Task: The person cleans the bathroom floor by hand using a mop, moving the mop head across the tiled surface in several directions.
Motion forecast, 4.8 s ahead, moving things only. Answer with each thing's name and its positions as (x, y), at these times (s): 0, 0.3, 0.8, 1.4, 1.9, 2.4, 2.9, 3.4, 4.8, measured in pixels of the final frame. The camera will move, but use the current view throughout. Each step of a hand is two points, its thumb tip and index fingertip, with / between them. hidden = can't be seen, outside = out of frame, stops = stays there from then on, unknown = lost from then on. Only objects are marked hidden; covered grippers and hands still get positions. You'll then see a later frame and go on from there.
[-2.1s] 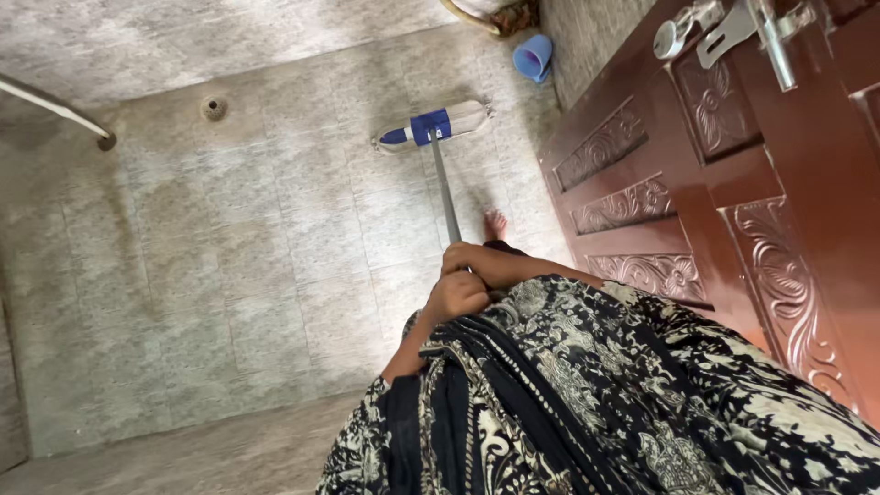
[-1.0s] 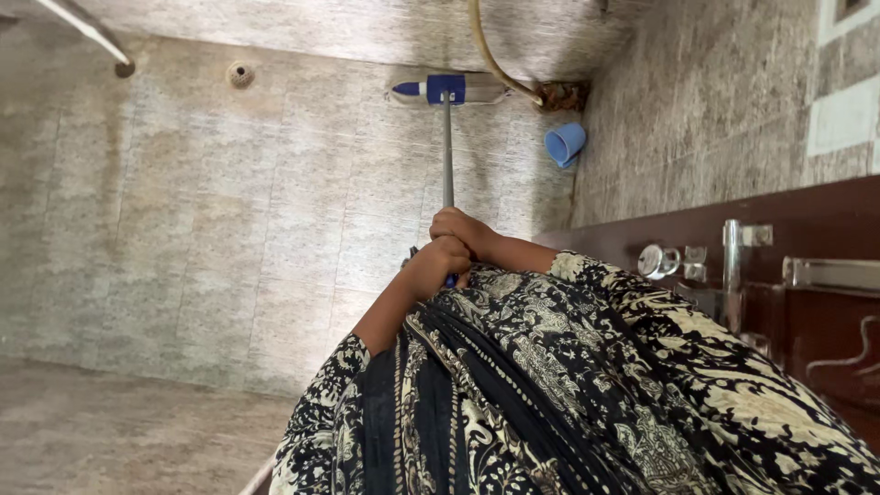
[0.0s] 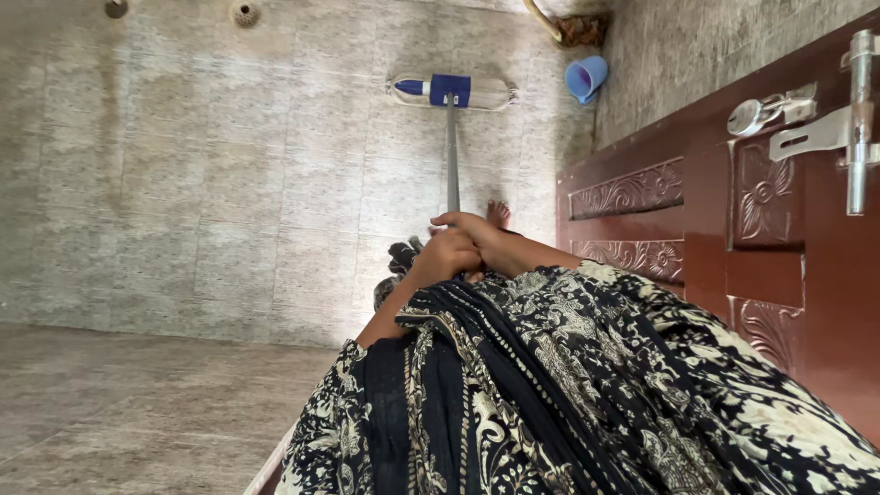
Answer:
flat mop with blue and white head and grey handle: (451, 99) (449, 75) outside outside (397, 93) (380, 85) outside outside (310, 7)
left hand: (482, 277)/(476, 269) (491, 264)/(486, 255) (510, 137)/(505, 133) (505, 139)/(497, 140) (471, 263)/(469, 256) (473, 268)/(472, 260) (478, 139)/(475, 135) (482, 105)/(476, 107) (424, 167)/(422, 162)
right hand: (441, 221)/(441, 242) (455, 207)/(449, 225) (463, 109)/(461, 122) (463, 100)/(459, 113) (423, 218)/(419, 221) (428, 225)/(420, 217) (427, 110)/(419, 118) (427, 86)/(416, 92) (372, 145)/(368, 149)

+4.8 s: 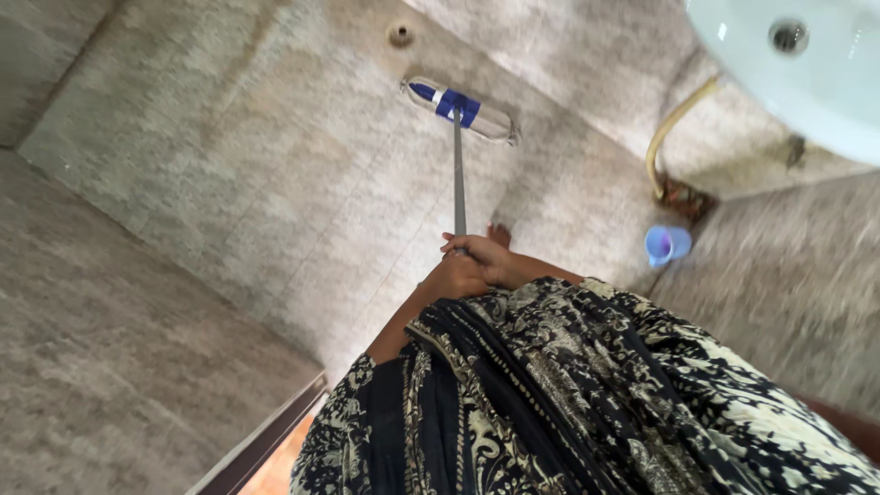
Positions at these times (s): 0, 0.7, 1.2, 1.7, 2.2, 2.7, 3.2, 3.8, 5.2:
flat mop with blue and white head and grey handle: (458, 114) (480, 12) (454, 81) (409, 155) (408, 69) outside (406, 15) (396, 132) outside
left hand: (480, 301)/(480, 295) (527, 179)/(523, 179) (487, 237)/(487, 241) (473, 324)/(470, 318) (475, 248)/(474, 246) (492, 161)/(490, 163) (484, 201)/(480, 198) (482, 277)/(479, 275) (471, 142)/(470, 133)
right hand: (445, 247)/(439, 238) (485, 139)/(479, 140) (450, 202)/(450, 215) (436, 279)/(441, 295) (436, 213)/(442, 221) (449, 134)/(452, 144) (462, 173)/(441, 162) (433, 244)/(439, 261) (423, 140)/(425, 136)

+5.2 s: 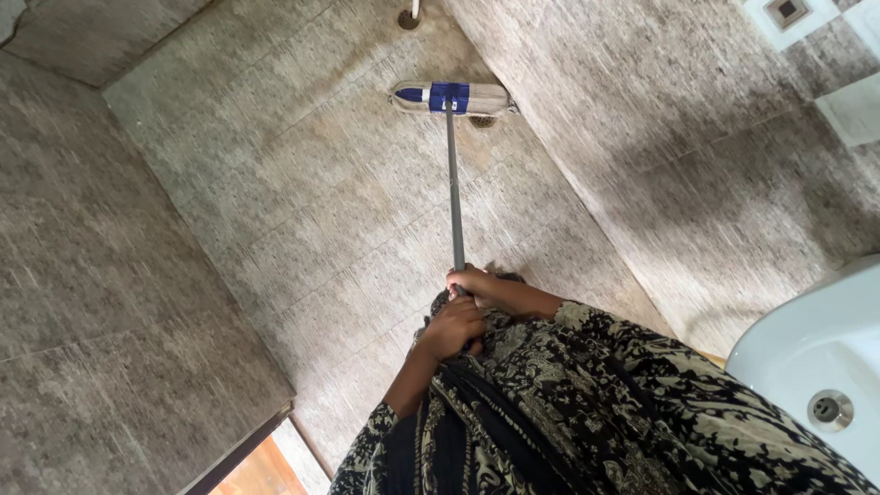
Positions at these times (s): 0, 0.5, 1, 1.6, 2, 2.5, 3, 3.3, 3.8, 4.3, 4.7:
flat mop with blue and white head and grey handle: (450, 104) (426, 196) (412, 252) (422, 134) (424, 70) (429, 110) (440, 199) (434, 191) (430, 67) (425, 34) (426, 105)
left hand: (482, 336)/(484, 327) (450, 384)/(448, 380) (462, 438)/(447, 439) (460, 326)/(449, 324) (477, 292)/(474, 285) (476, 312)/(471, 309) (490, 370)/(480, 379) (495, 386)/(476, 386) (490, 251)/(484, 253) (515, 226)/(508, 226) (496, 296)/(495, 295)
right hand: (447, 282)/(451, 281) (433, 342)/(439, 348) (432, 369)/(440, 376) (430, 287)/(438, 291) (442, 252)/(450, 254) (442, 259)/(447, 263) (460, 317)/(462, 319) (463, 311)/(469, 319) (457, 227)/(463, 229) (476, 202)/(483, 211) (462, 253)/(470, 262)

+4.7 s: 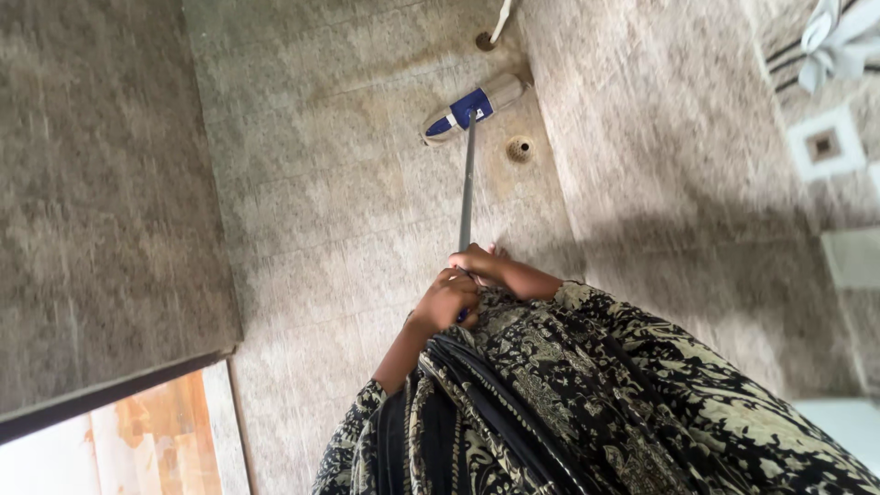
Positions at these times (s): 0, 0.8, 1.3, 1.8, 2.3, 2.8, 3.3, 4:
flat mop with blue and white head and grey handle: (472, 115) (386, 235) (376, 151) (367, 65) (361, 115) (335, 243) (310, 233) (273, 107)
left hand: (470, 312)/(469, 310) (420, 421)/(415, 420) (412, 332)/(405, 333) (401, 250)/(399, 247) (393, 294)/(390, 292) (405, 409)/(395, 409) (417, 377)/(412, 381) (389, 284)/(383, 281)
right hand: (452, 264)/(456, 276) (415, 375)/(413, 363) (394, 300)/(396, 302) (386, 218)/(388, 225) (381, 251)/(382, 256) (393, 352)/(400, 352) (388, 351)/(400, 356) (345, 248)/(356, 260)

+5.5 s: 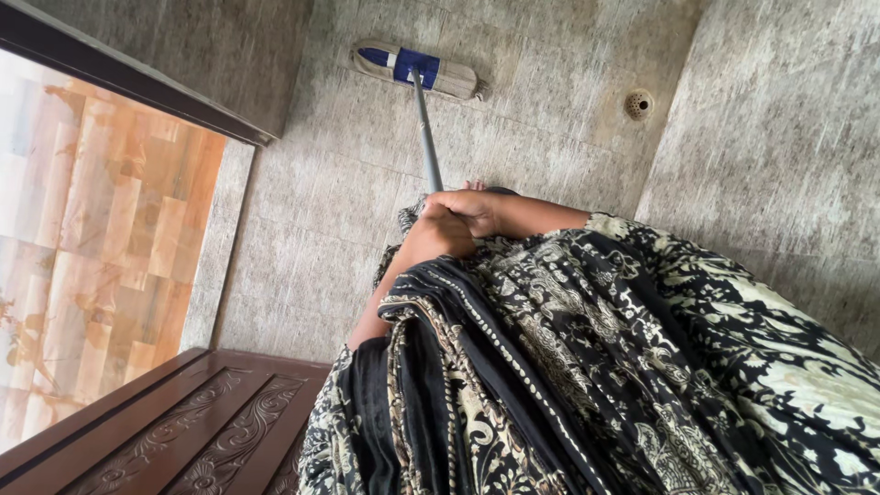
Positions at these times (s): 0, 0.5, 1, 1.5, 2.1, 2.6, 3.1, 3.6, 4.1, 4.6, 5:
flat mop with blue and white head and grey handle: (417, 76) outside outside outside (307, 9) outside outside outside outside outside outside
left hand: (465, 255)/(457, 254) (438, 174)/(433, 169) (424, 103)/(421, 102) (372, 145)/(374, 136) (321, 212)/(315, 207) (318, 182)/(316, 174) (321, 66)/(318, 56) (326, 64)/(323, 54) (285, 135)/(282, 125) (290, 141)/(292, 140) (327, 30)/(320, 30)
right hand: (428, 208)/(433, 214) (408, 133)/(412, 137) (394, 35)/(395, 58) (354, 92)/(358, 111) (312, 173)/(325, 187) (317, 156)/(315, 146) (309, 18)/(311, 30) (319, 28)/(320, 45) (314, 109)/(323, 123) (323, 122)/(327, 137) (324, 10)/(328, 17)

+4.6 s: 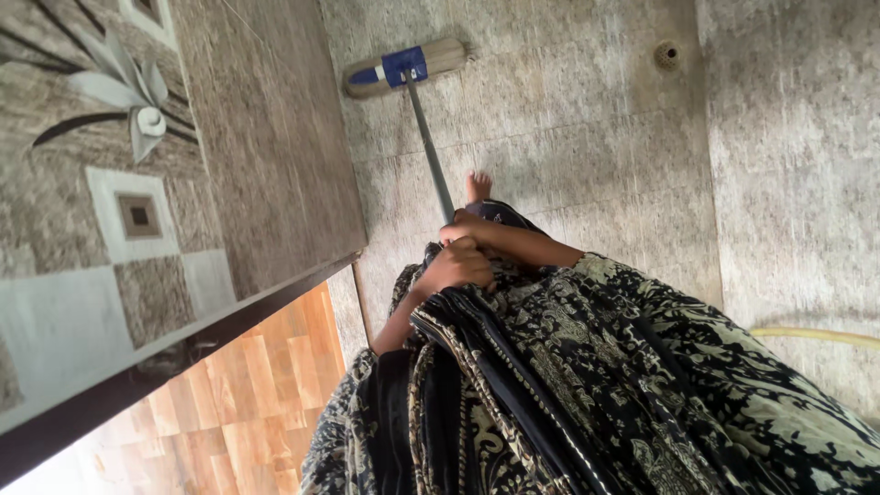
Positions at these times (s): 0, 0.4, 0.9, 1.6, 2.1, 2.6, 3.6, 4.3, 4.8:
flat mop with blue and white head and grey handle: (407, 73) outside outside (436, 38) (444, 33) outside outside outside outside
left hand: (488, 278)/(486, 276) (472, 167)/(467, 170) (484, 115)/(480, 118) (510, 235)/(507, 230) (520, 234)/(510, 232) (504, 98)/(504, 99) (509, 154)/(491, 150) (531, 181)/(521, 180) (550, 55)/(553, 49)
right hand: (454, 230)/(463, 241) (429, 140)/(435, 144) (489, 55)/(455, 32) (455, 170)/(455, 178) (457, 193)/(464, 186) (500, 58)/(486, 52) (482, 97)/(474, 126) (478, 133)/(471, 125) outside

